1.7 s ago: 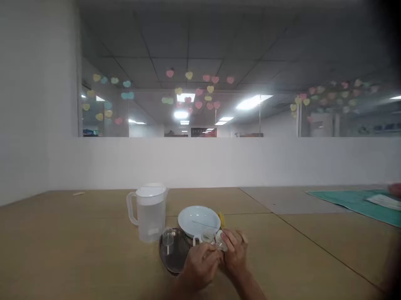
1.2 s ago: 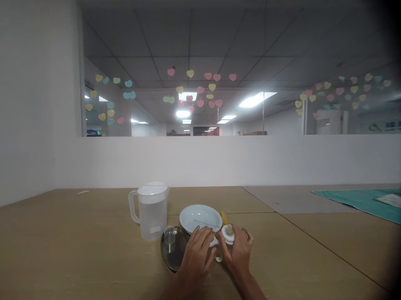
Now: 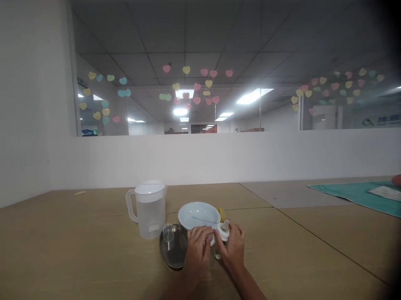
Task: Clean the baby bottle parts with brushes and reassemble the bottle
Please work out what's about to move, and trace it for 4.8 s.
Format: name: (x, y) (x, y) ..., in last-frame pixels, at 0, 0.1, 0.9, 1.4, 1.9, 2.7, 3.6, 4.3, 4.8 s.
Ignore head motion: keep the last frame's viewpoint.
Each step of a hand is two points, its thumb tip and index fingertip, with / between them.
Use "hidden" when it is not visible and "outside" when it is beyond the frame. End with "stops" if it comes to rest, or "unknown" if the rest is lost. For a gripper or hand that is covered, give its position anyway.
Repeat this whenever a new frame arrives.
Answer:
white bottle collar ring: (224, 231) (224, 231) (225, 230) (223, 232) (214, 228) (209, 232) (207, 232) stops
left hand: (209, 237)/(216, 231) (208, 237)/(211, 225) (211, 240)/(215, 233) (207, 236)/(212, 235) (209, 233)/(205, 228) (211, 244)/(206, 223) (211, 242)/(206, 222) (213, 241)/(202, 216) (211, 241)/(204, 220)
right hand: (217, 230)/(224, 219) (217, 230)/(225, 219) (218, 230)/(225, 219) (219, 233)/(223, 220) (214, 232)/(216, 223) (213, 232)/(208, 228) (212, 238)/(211, 229) (214, 234)/(213, 224) (206, 233)/(207, 222)

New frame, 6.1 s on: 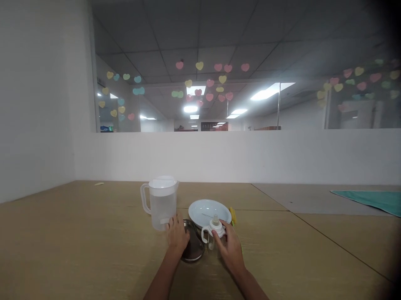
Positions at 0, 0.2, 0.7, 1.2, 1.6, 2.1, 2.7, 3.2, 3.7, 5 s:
clear bottle cap: (182, 219) (183, 217) (214, 225) (216, 221) (213, 222) (215, 223) stops
left hand: (184, 228)/(182, 214) (186, 218)/(183, 210) (212, 231)/(213, 219) (214, 230)/(211, 213) (213, 230)/(210, 213) (213, 232)/(209, 215) (213, 232)/(210, 216) (214, 233)/(210, 217) (213, 233)/(212, 218) (218, 241)/(210, 213)
right hand: (215, 231)/(218, 220) (215, 231)/(218, 220) (215, 233)/(218, 220) (214, 234)/(221, 217) (214, 234)/(218, 221) (212, 232)/(217, 232) (214, 232)/(219, 236) (213, 234)/(218, 225) (214, 234)/(220, 218) (218, 230)/(220, 219)

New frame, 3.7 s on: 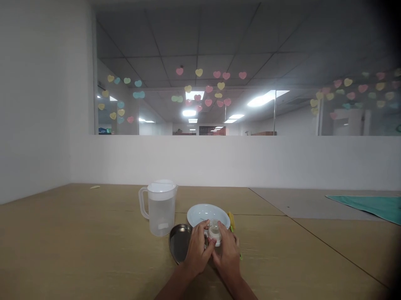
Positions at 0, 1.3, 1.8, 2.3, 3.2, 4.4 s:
clear bottle cap: (214, 228) (216, 228) (216, 227) (222, 207) (214, 222) (211, 221)
left hand: (212, 239)/(210, 223) (216, 247)/(208, 218) (220, 251)/(218, 234) (221, 257)/(217, 231) (213, 251)/(211, 225) (218, 251)/(210, 225)
right hand: (213, 239)/(218, 223) (216, 236)/(219, 224) (215, 233)/(222, 223) (221, 214)/(226, 203) (218, 221)/(212, 219) (232, 213)/(224, 212)

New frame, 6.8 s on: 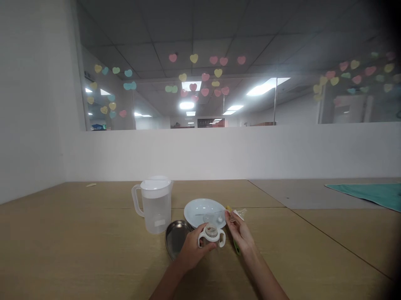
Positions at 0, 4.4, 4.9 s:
white bottle collar ring: (237, 217) (223, 219) (221, 216)
right hand: (230, 211)/(234, 212) (221, 219)/(221, 210) (218, 218)/(219, 208)

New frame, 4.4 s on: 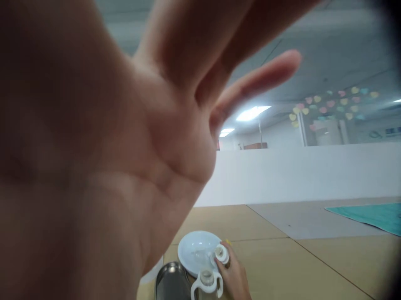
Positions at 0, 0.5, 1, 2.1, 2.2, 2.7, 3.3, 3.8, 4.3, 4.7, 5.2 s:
white bottle collar ring: (221, 253) (218, 250) (222, 249) (225, 245) (222, 249) (218, 257) (211, 258) stops
clear plastic pitcher with white lid: hidden hidden (148, 242) (148, 242) (148, 242) (149, 238) (163, 240) (172, 247) (142, 238) (146, 241) (144, 246)
yellow sponge brush with green handle: hidden (229, 244) (229, 244) (229, 244) (229, 244) (229, 244) (229, 244) (229, 244) (230, 251) stops
right hand: (219, 254)/(218, 242) (215, 252)/(216, 240) (217, 249)/(220, 238) (220, 248)/(227, 235) (218, 248)/(224, 240) (214, 255)/(216, 250) (219, 253)/(215, 251) (222, 253)/(217, 254) (234, 258)/(236, 259) (235, 267)/(235, 253) (235, 268)/(234, 256)

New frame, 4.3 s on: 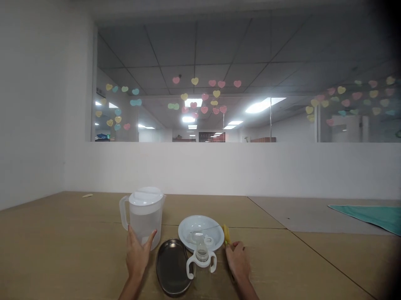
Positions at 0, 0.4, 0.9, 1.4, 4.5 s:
yellow sponge brush with green handle: (227, 238) (228, 238) (228, 237) (232, 244) (218, 226)
left hand: (151, 230)/(129, 222) (153, 231)/(133, 224) (194, 235)/(191, 230) (192, 223)/(193, 221) (198, 237)/(200, 233)
right hand: (230, 244)/(231, 245) (231, 251)/(231, 240) (230, 253)/(230, 242) (238, 262)/(237, 255) (232, 255)/(227, 238)

